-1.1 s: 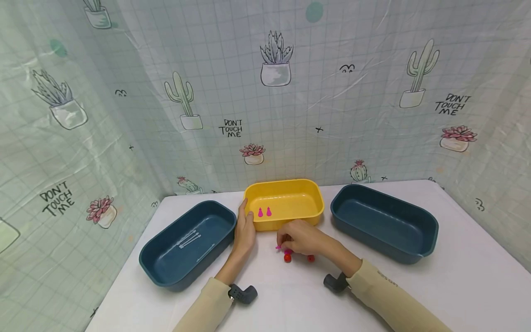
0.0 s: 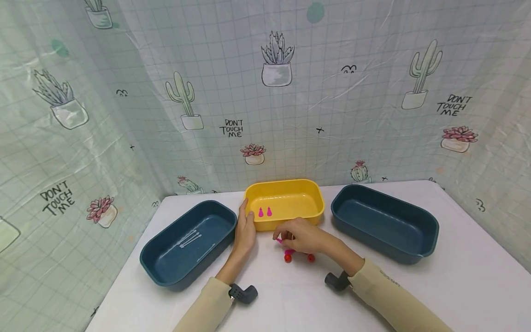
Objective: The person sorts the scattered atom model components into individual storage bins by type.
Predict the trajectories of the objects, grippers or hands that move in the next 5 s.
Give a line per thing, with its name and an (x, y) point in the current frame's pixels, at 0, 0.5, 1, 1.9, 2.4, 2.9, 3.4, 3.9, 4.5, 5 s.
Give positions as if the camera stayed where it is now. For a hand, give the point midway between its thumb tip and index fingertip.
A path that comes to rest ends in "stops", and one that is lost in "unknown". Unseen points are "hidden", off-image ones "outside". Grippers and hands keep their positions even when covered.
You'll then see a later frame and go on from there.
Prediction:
pink teardrop-shaped model piece: (280, 242) (281, 241) (281, 237) (279, 217) (273, 205) (274, 197) (275, 198) (276, 204) (278, 210) (277, 211)
right hand: (275, 245) (274, 241) (275, 236) (274, 215) (268, 203) (269, 194) (270, 193) (273, 200) (274, 206) (274, 208)

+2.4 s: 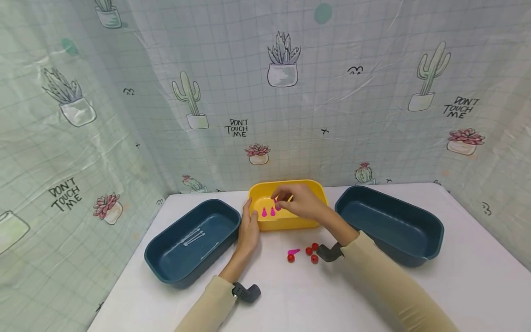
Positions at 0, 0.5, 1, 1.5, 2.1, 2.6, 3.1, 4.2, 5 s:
right hand: (273, 203) (273, 195) (274, 193) (277, 200) (278, 206) (277, 208) (278, 208) (281, 203) (285, 213)

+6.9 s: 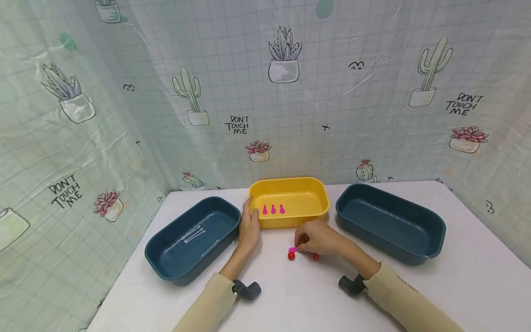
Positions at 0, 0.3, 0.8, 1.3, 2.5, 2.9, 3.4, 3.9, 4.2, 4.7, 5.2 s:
pink teardrop-shaped model piece: (294, 249) (293, 248) (297, 245) (297, 243) (296, 242) (296, 238) (296, 236) (299, 223) (299, 214) (297, 196) (295, 195)
right hand: (294, 250) (295, 248) (294, 243) (293, 243) (292, 244) (291, 236) (293, 234) (295, 221) (297, 210) (294, 192) (291, 191)

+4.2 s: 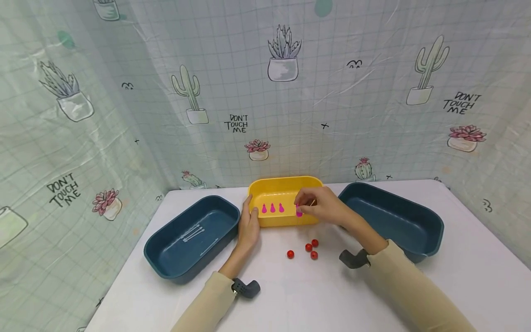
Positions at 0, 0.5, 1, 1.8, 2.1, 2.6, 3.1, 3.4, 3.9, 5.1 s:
pink teardrop-shaped model piece: (299, 212) (296, 195) (294, 193) (291, 204) (292, 207) stops
right hand: (296, 209) (293, 191) (290, 190) (287, 201) (287, 203) (287, 204) (287, 204) (286, 205) (287, 204) (299, 192)

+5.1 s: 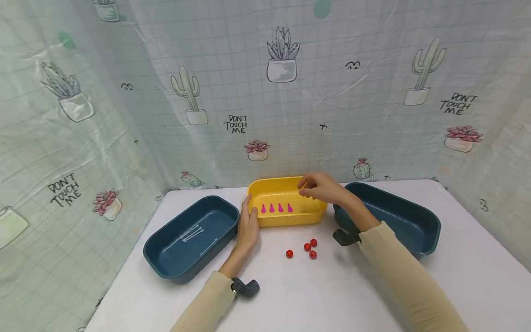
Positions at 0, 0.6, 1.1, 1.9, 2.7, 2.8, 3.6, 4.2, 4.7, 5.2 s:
left hand: (251, 201) (252, 199) (250, 203) (252, 226) (286, 239) (287, 242) (290, 253) (290, 254) (288, 249) (290, 245)
right hand: (298, 191) (336, 192) (394, 186) (413, 197) (406, 200) stops

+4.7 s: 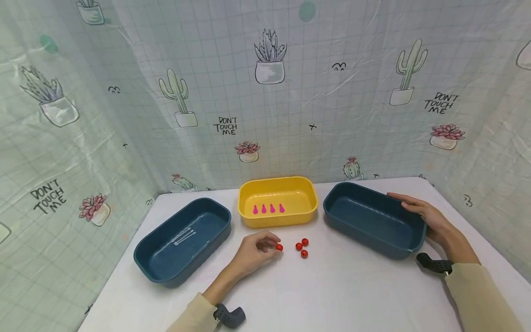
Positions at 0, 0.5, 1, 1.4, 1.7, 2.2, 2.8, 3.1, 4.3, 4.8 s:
red atom model ball: (280, 247) (281, 245) (296, 227) (306, 204) (317, 192) (336, 183) (347, 190) (352, 193) (375, 220) (374, 224)
left hand: (280, 249) (281, 245) (296, 227) (305, 205) (317, 193) (335, 184) (347, 192) (352, 195) (375, 221) (375, 225)

